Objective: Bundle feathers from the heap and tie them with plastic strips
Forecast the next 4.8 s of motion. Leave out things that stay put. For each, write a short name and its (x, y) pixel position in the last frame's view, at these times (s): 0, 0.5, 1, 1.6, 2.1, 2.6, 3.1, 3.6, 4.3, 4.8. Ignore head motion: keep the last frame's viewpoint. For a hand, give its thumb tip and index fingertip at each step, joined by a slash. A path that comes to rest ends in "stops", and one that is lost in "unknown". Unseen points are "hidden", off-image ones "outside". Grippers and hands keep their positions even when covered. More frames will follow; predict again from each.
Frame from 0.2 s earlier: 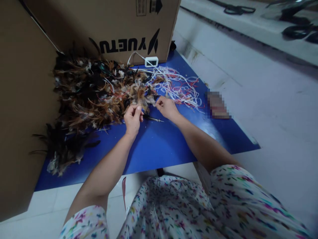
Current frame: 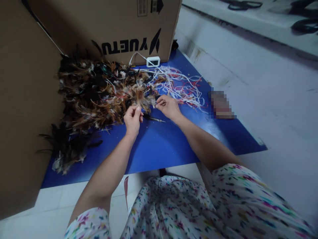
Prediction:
bundle of brown feathers: (140, 98) (139, 97) (141, 97) (141, 97) (144, 98) (145, 98) stops
fluffy brown and white feather: (153, 100) (152, 99) (154, 96) (155, 95) (155, 95) (157, 94) (153, 98) (153, 100) (156, 95) (153, 98)
left hand: (141, 106)/(140, 111) (142, 106)/(140, 112) (143, 106)/(141, 111) (144, 106)/(141, 111) (148, 108)/(144, 112) (150, 109)/(145, 113) (153, 110)/(149, 114) (152, 111)/(150, 114) (152, 110)/(147, 114) (151, 109)/(147, 114)
right hand: (157, 106)/(157, 104) (153, 106)/(153, 106) (156, 104)/(157, 104) (155, 105)/(158, 101) (155, 107)/(157, 103) (155, 105)/(158, 104) (150, 111)/(153, 109) (153, 110)/(155, 107) (160, 102)/(160, 99) (155, 107)/(157, 103)

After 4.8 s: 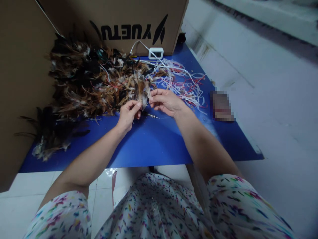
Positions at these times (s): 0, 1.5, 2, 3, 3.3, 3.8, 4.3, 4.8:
bundle of brown feathers: (140, 91) (144, 96) (147, 96) (147, 96) (135, 87) (129, 86) (132, 86) (132, 87)
grey feather with black tip: hidden hidden hidden hidden hidden (142, 97) (144, 95) (151, 84)
left hand: (144, 102)/(140, 107) (147, 105)/(142, 110) (146, 106)/(142, 112) (146, 107)/(144, 110) (139, 99)/(136, 103) (135, 96)/(133, 101) (136, 97)/(134, 102) (138, 98)/(135, 103)
right hand: (149, 100)/(152, 96) (146, 104)/(147, 104) (144, 106)/(146, 104) (157, 80)/(163, 89) (172, 76)/(173, 83) (141, 106)/(147, 109) (150, 101)/(151, 101) (150, 97)/(153, 96)

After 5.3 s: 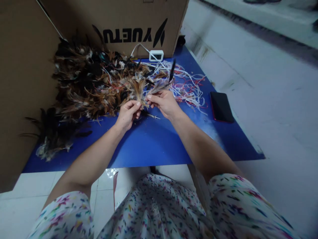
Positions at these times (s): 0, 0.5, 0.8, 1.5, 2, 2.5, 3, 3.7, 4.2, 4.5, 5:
bundle of brown feathers: (138, 90) (140, 91) (141, 92) (144, 92) (147, 92) (147, 92) (136, 87) (132, 87) stops
grey feather with black tip: (162, 84) (159, 93) (159, 93) (157, 92) (159, 93) hidden hidden hidden hidden hidden hidden
brown feather with dark tip: hidden hidden hidden hidden hidden hidden hidden hidden (146, 96) (149, 90) (152, 88)
left hand: (144, 103)/(140, 106) (145, 105)/(141, 109) (146, 105)/(142, 109) (145, 104)/(142, 109) (145, 105)/(143, 109) (147, 106)/(144, 110) (142, 100)/(139, 105) (137, 96)/(135, 101) stops
right hand: (144, 96)/(149, 96) (142, 99)/(145, 101) (141, 101)/(146, 102) (140, 104)/(145, 102) (140, 101)/(145, 106) (142, 102)/(146, 107) (146, 98)/(148, 96) (148, 103)/(149, 103) (151, 101)/(150, 101) (153, 98)/(154, 93) (154, 96)/(157, 94)

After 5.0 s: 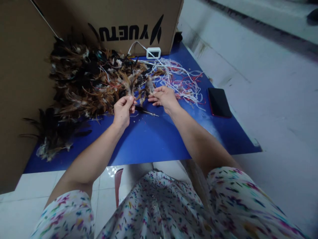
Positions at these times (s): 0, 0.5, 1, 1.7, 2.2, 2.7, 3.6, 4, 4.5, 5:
bundle of brown feathers: (130, 85) (130, 84) (130, 85) (132, 86) (140, 89) (140, 89) (142, 91) (140, 90) stops
brown feather with dark tip: (150, 86) (148, 85) (147, 91) (150, 87) (147, 89) (147, 89) (149, 89) (150, 88) (154, 86) (161, 82)
left hand: (135, 94)/(134, 100) (135, 94)/(134, 99) (136, 94)/(134, 100) (138, 96)/(135, 101) (145, 101)/(141, 105) (144, 101)/(141, 105) (145, 103)/(142, 106) (142, 101)/(140, 105) (142, 100)/(139, 105) (138, 98)/(137, 103)
right hand: (152, 93)/(155, 91) (153, 95)/(153, 90) (148, 98)/(149, 95) (149, 96)/(153, 95) (143, 103)/(148, 101) (143, 102)/(147, 100) (144, 104)/(145, 102) (145, 102)/(146, 101) (146, 97)/(147, 98) (151, 90)/(154, 91)

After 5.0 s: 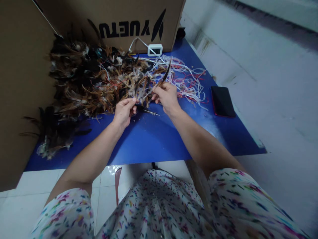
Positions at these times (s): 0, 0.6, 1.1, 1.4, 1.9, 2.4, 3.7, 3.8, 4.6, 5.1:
bundle of brown feathers: (139, 88) (140, 88) (142, 91) (142, 91) (142, 90) (140, 87) (129, 82) (129, 82) (134, 85) (139, 86)
reddish-brown feather: hidden hidden hidden hidden hidden hidden (144, 96) (144, 96) (152, 94) (152, 86)
left hand: (138, 97)/(137, 102) (142, 97)/(139, 104) (144, 98)/(141, 106) (144, 99)/(141, 105) (143, 99)/(141, 106) (142, 98)/(138, 104) (135, 92)/(131, 99) (135, 92)/(132, 98) (139, 95)/(137, 101) (142, 97)/(138, 103)
right hand: (152, 88)/(155, 89) (147, 87)/(153, 85) (145, 93)/(148, 90) (145, 96)/(148, 92) (143, 96)/(145, 95) (161, 73)/(162, 77) (148, 98)/(151, 99) (147, 98)/(151, 100) (139, 103)/(143, 98) (137, 95)/(146, 97)

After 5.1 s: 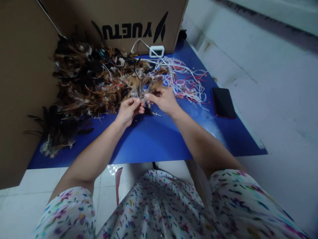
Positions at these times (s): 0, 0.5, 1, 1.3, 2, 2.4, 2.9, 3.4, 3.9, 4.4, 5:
bundle of brown feathers: (141, 86) (145, 88) (147, 88) (146, 88) (140, 87) (137, 84) (121, 76) (120, 74) (100, 68) (103, 69) (104, 69)
long black feather: (148, 112) (148, 112) (148, 112) (148, 112) (148, 112) (148, 112) (136, 111) (142, 100) (135, 111) (133, 118) (149, 91)
left hand: (144, 97)/(140, 103) (147, 98)/(143, 106) (146, 99)/(143, 105) (146, 100)/(142, 106) (143, 99)/(141, 106) (141, 96)/(138, 103) (128, 87)/(128, 94) (127, 86)/(127, 93) (114, 80)/(115, 89) stops

